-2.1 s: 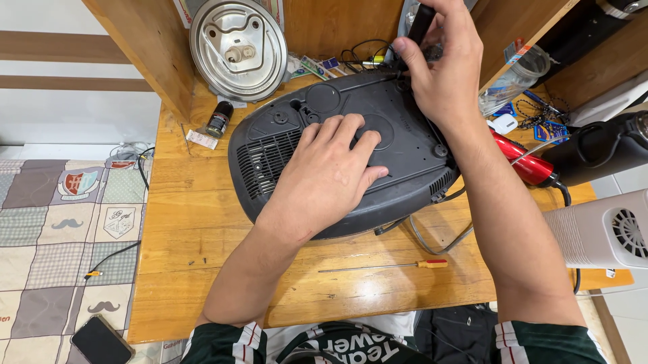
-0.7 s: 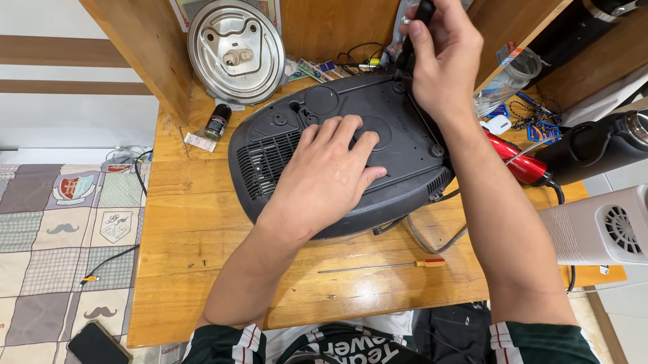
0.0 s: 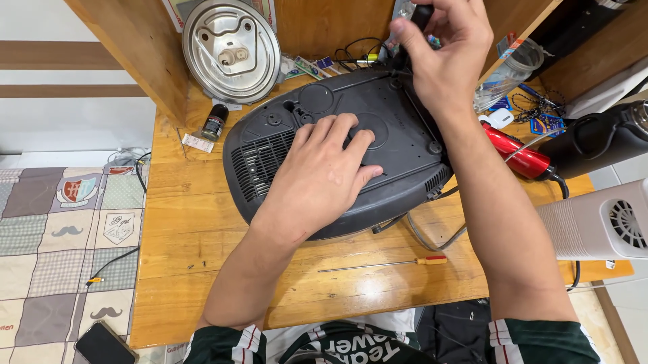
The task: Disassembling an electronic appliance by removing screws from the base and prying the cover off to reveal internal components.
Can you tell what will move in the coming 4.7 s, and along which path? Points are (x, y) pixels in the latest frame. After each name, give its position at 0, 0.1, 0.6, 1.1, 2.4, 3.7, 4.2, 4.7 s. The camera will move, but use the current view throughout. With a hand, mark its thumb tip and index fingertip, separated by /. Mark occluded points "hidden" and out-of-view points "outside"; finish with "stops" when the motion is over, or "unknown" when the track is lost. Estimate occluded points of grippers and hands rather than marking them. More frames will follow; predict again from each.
right hand: (396, 18)/(413, 1) (413, 11)/(415, 4) (419, 12)/outside (408, 16)/(412, 9) (410, 12)/(417, 10) (417, 16)/outside (413, 13)/outside (397, 20)/outside

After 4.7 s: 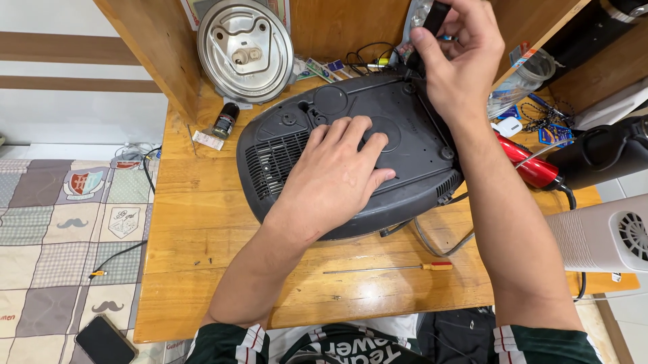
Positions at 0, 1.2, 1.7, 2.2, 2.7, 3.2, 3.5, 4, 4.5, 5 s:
black screwdriver handle: (431, 25) (439, 22) (442, 27) (431, 27) (430, 30) (427, 24) (450, 23) (490, 14) (498, 11) (504, 10)
metal screwdriver shaft: hidden hidden hidden hidden hidden hidden (413, 74) (424, 64) (427, 62) (431, 59)
left hand: (391, 174)/(376, 147) (291, 102)/(294, 85) (293, 104)/(303, 95) stops
right hand: (415, 26)/(434, 2) (433, 31)/outside (446, 35)/outside (430, 32)/outside (405, 41)/outside (405, 46)/outside (435, 47)/outside (472, 35)/outside (481, 31)/outside (481, 29)/outside

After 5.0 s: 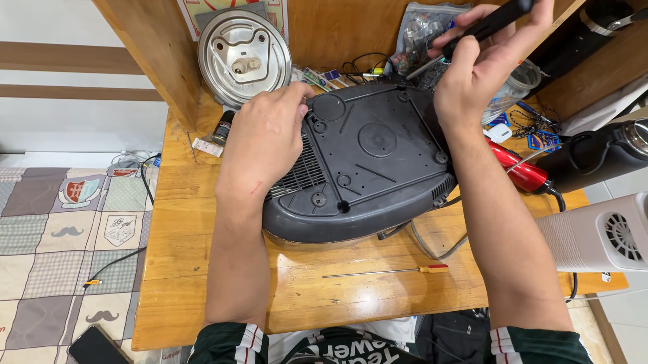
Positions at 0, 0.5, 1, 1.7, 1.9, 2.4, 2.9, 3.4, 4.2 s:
black screwdriver handle: (492, 23) (309, 28) (310, 63) (314, 62) (313, 64) (314, 61) (313, 62) (314, 60) (310, 64)
metal screwdriver shaft: (425, 68) (301, 93) hidden hidden hidden hidden hidden hidden hidden
left hand: (298, 109)/(305, 101) (288, 112)/(293, 79) (285, 106)/(291, 81) (292, 109)/(294, 89) stops
right hand: (471, 40)/outside (296, 43)/(317, 22) (291, 83)/(310, 42) (295, 80)/(313, 39) (295, 81)/(312, 41) (294, 80)/(312, 38) (294, 80)/(312, 37) (293, 79)/(313, 37) (294, 81)/(307, 37)

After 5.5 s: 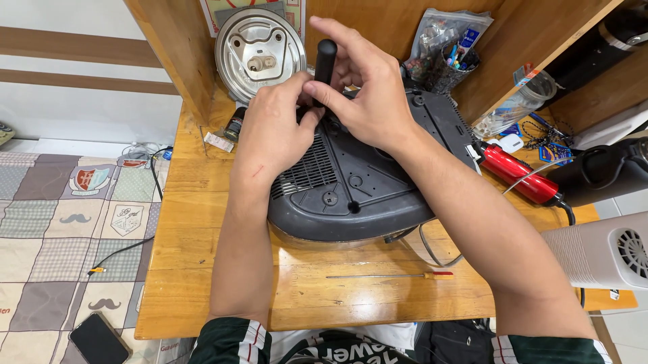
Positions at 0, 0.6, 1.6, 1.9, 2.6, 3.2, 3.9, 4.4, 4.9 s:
right hand: (305, 84)/(314, 23) (318, 91)/(315, 24) (317, 93)/(318, 33) (320, 96)/(316, 37) (310, 96)/(316, 40) (323, 97)/(312, 48) (320, 97)/(315, 47) (322, 93)/(318, 45) (320, 96)/(321, 47)

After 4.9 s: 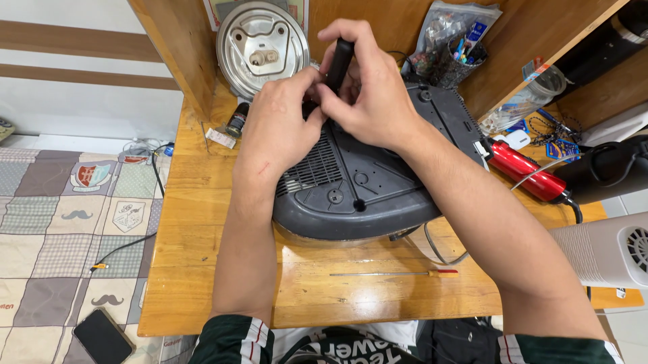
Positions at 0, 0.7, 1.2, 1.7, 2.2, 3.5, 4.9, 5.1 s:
black screwdriver handle: (339, 65) (341, 66) (340, 66) (340, 66) (340, 66) (339, 67) (353, 69) (349, 70)
right hand: (325, 91)/(326, 41) (320, 90)/(326, 45) (330, 97)/(327, 46) (325, 90)/(328, 45) (321, 93)/(330, 44) (321, 91)/(331, 42) (324, 86)/(346, 33) (323, 87)/(340, 38)

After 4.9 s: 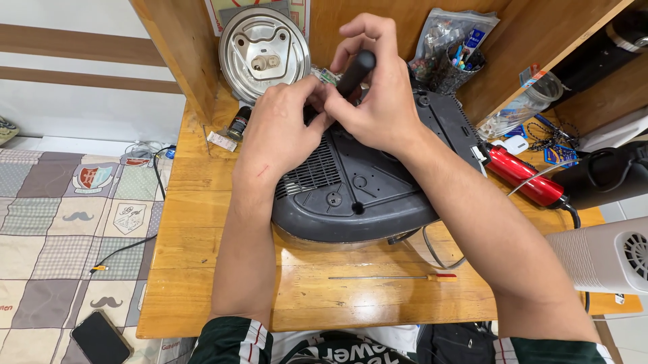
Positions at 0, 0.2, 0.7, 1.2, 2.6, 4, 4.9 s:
dark grey plastic appliance: (369, 166) (368, 166) (367, 164) (361, 162) (369, 133) stops
black screwdriver handle: (353, 75) (349, 76) (595, 96) (496, 184) (424, 189) (505, 187) (492, 180)
metal screwdriver shaft: hidden hidden (563, 20) (535, 153) (406, 162) (429, 171) (436, 180)
left hand: (329, 113)/(323, 108) (328, 113)/(321, 109) (334, 114)/(331, 115) (320, 112)/(319, 103) (441, 180)/(460, 166) (408, 156)/(426, 155) (427, 179)/(416, 175)
right hand: (326, 90)/(347, 40) (324, 92)/(341, 44) (569, 92)/(617, 117) (486, 183)/(482, 184) (412, 204)/(428, 224) (494, 191)/(510, 174) (476, 178)/(477, 179)

